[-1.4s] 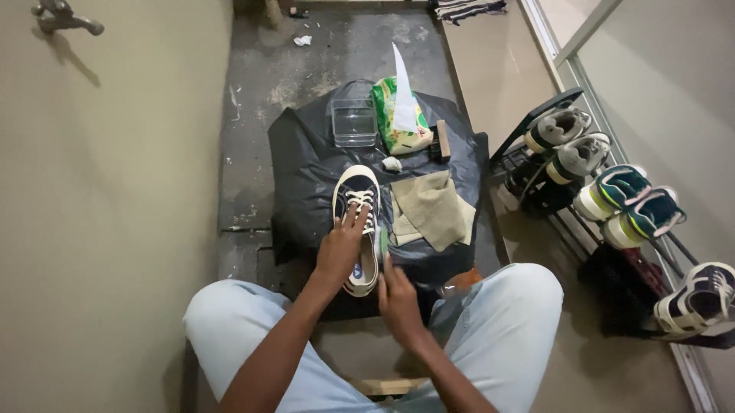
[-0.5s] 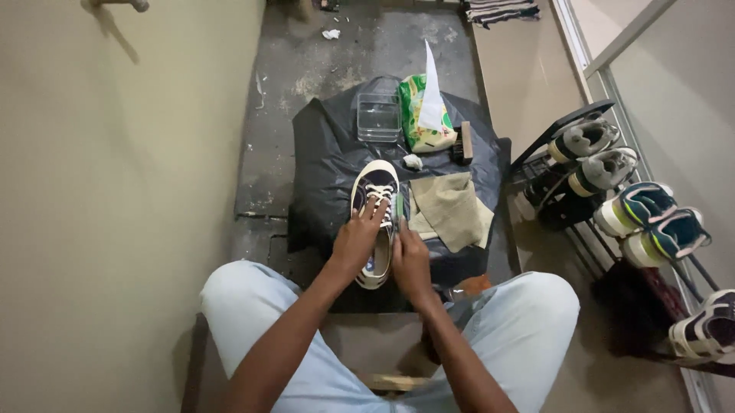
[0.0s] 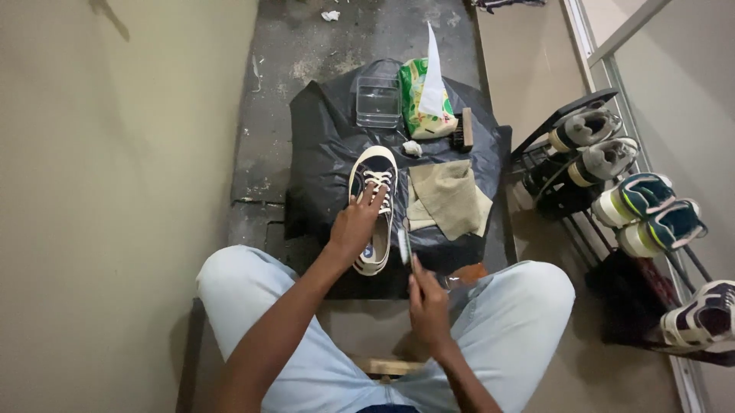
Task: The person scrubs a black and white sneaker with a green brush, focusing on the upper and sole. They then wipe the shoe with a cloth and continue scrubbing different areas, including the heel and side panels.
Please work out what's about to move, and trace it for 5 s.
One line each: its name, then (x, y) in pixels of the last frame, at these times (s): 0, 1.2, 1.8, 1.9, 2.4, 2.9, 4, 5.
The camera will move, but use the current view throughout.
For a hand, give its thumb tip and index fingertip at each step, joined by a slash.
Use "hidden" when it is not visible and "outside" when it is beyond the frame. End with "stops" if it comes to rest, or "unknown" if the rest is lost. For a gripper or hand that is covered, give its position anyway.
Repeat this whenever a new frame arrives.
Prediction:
black and white sneaker: (372, 210) (368, 204) (374, 202) (374, 204) (368, 207) (343, 180) (385, 199) (375, 186)
green scrub brush: (407, 250) (427, 223) (423, 176) (414, 174) (419, 161) (383, 219) (389, 220) (389, 220)
beige cloth: (448, 197) (448, 197) (448, 197) (448, 197) (448, 197) (448, 197) (436, 176) (413, 192)
left hand: (361, 213)/(384, 187) (364, 197)/(364, 172) (370, 204)/(366, 170) (371, 204)/(369, 171) (366, 204)/(366, 172) (334, 181)/(326, 152) (371, 194)/(388, 172) (365, 180)/(363, 156)
right hand: (412, 280)/(414, 256) (429, 249)/(427, 234) (455, 193)/(458, 179) (445, 196)/(446, 187) (456, 173)/(460, 166) (407, 224)/(406, 224) (448, 148)/(441, 147) (389, 202)/(383, 188)

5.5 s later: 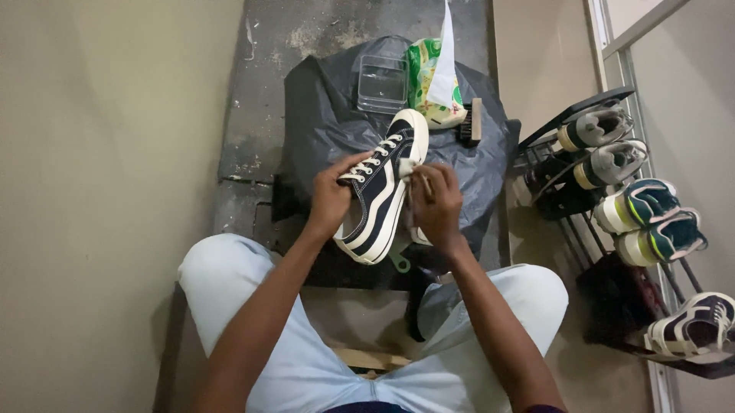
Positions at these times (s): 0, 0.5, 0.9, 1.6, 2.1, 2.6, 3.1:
black and white sneaker: (381, 187) (385, 185) (386, 180) (389, 167) (383, 163) (372, 158) (330, 159)
beige cloth: (418, 189) (419, 183) (411, 182) (411, 195) (417, 209) (437, 198) (428, 196)
left hand: (374, 182)/(375, 153) (376, 179)/(377, 152) (375, 174)/(383, 146) (365, 165)/(381, 137) (357, 166)/(374, 135) (349, 160)/(358, 133) (306, 163)/(314, 133)
right hand: (414, 175)/(412, 169) (422, 169)/(417, 157) (412, 173)/(402, 161) (399, 179)/(395, 164) (383, 210)/(378, 201) (481, 155)/(485, 144) (357, 316)/(365, 303)

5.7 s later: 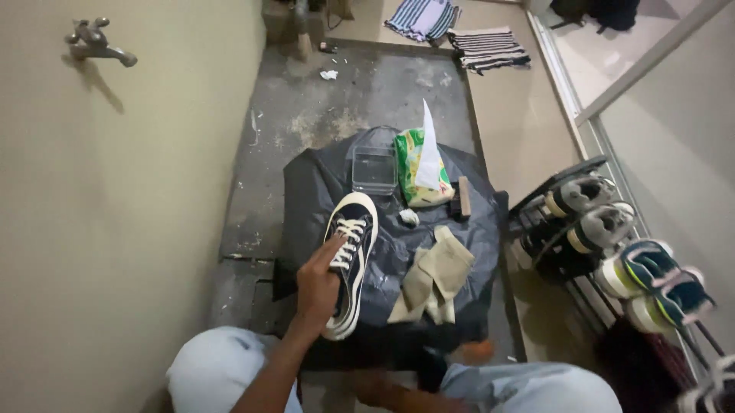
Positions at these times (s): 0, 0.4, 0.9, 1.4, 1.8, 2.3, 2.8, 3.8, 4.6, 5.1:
black and white sneaker: (348, 264) (345, 263) (345, 266) (358, 274) (361, 271) (378, 278) (394, 303) (397, 308) (375, 300) (359, 311)
green scrub brush: hidden (374, 395) (429, 313) (380, 304) (387, 298) (431, 311) (470, 348) (477, 333) (444, 326) (417, 303)
left hand: (324, 268)/(346, 235) (327, 261)/(348, 233) (337, 263)/(352, 236) (348, 271)/(361, 244) (350, 266)/(358, 239) (371, 273)/(367, 250) (364, 317)/(367, 252) (374, 349)/(384, 265) (379, 351)/(373, 251) (387, 293)/(387, 272)
right hand: (363, 411)/(366, 411) (376, 375)/(377, 372) (421, 287)/(429, 271) (355, 302)/(376, 279) (384, 280)/(391, 277) (413, 270)/(414, 270) (435, 282)/(433, 276) (443, 262)/(444, 266) (424, 289)/(437, 266) (410, 281)/(414, 259)

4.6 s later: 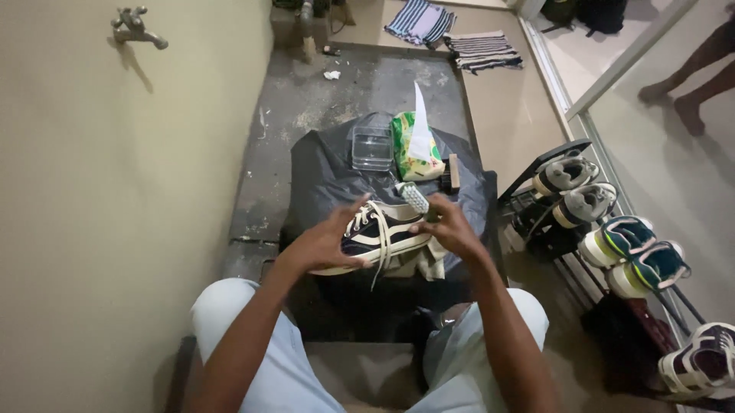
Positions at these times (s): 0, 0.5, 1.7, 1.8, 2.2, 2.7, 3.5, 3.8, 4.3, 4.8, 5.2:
black and white sneaker: (367, 239) (354, 251) (356, 239) (354, 238) (359, 239) (349, 240) (346, 242) (355, 238) (348, 237) (357, 246) (353, 244)
green scrub brush: (419, 203) (407, 197) (392, 203) (389, 192) (360, 158) (381, 140) (378, 145) (380, 138) (397, 139) (422, 201) (409, 211)
left hand: (372, 270)/(367, 196) (377, 233)/(377, 220) (374, 219)/(375, 203) (371, 220)/(372, 206) (380, 220)/(372, 217) (379, 222)/(370, 216) (382, 230)/(380, 218) (368, 213)/(367, 205) (357, 201)/(358, 203) (357, 209)/(359, 211) (354, 201)/(354, 211)
right hand: (407, 234)/(417, 217) (396, 227)/(399, 210) (396, 215)/(400, 199) (397, 195)/(395, 181) (359, 174)/(368, 179) (392, 152)/(386, 147) (385, 156)/(381, 140) (391, 153)/(390, 135) (405, 151)/(404, 141) (428, 217)/(428, 205) (419, 227)/(417, 211)

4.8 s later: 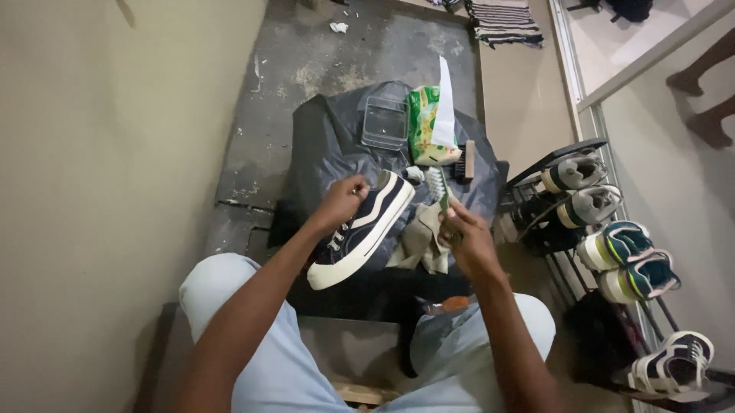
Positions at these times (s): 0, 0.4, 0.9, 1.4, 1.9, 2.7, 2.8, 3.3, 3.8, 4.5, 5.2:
green scrub brush: (441, 193) (425, 202) (422, 194) (398, 233) (385, 243) (391, 234) (376, 253) (397, 223) (418, 192) (416, 198) (381, 242)
right hand: (447, 212)/(446, 197) (435, 220)/(434, 202) (433, 213)/(429, 194) (417, 264)/(407, 237) (408, 266)/(391, 243) (411, 260)/(396, 241) (404, 269)/(382, 257) (421, 242)/(409, 220) (433, 214)/(422, 199) (431, 219)/(422, 200) (407, 264)/(385, 244)

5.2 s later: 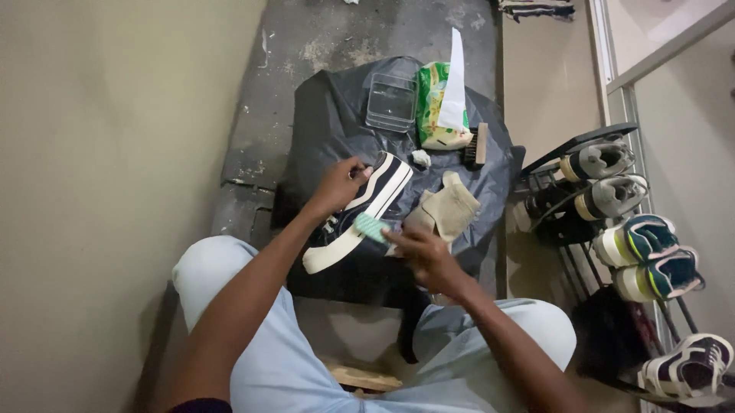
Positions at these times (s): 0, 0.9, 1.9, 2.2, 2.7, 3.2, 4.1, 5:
green scrub brush: (378, 231) (384, 230) (403, 202) (402, 200) (395, 208) (390, 212) (423, 169) (397, 196)
right hand: (404, 254)/(382, 233) (410, 248)/(390, 234) (429, 222)/(412, 204) (425, 220)/(409, 203) (421, 225)/(405, 212) (413, 228)/(396, 215) (434, 190)/(426, 177) (417, 222)/(404, 208)

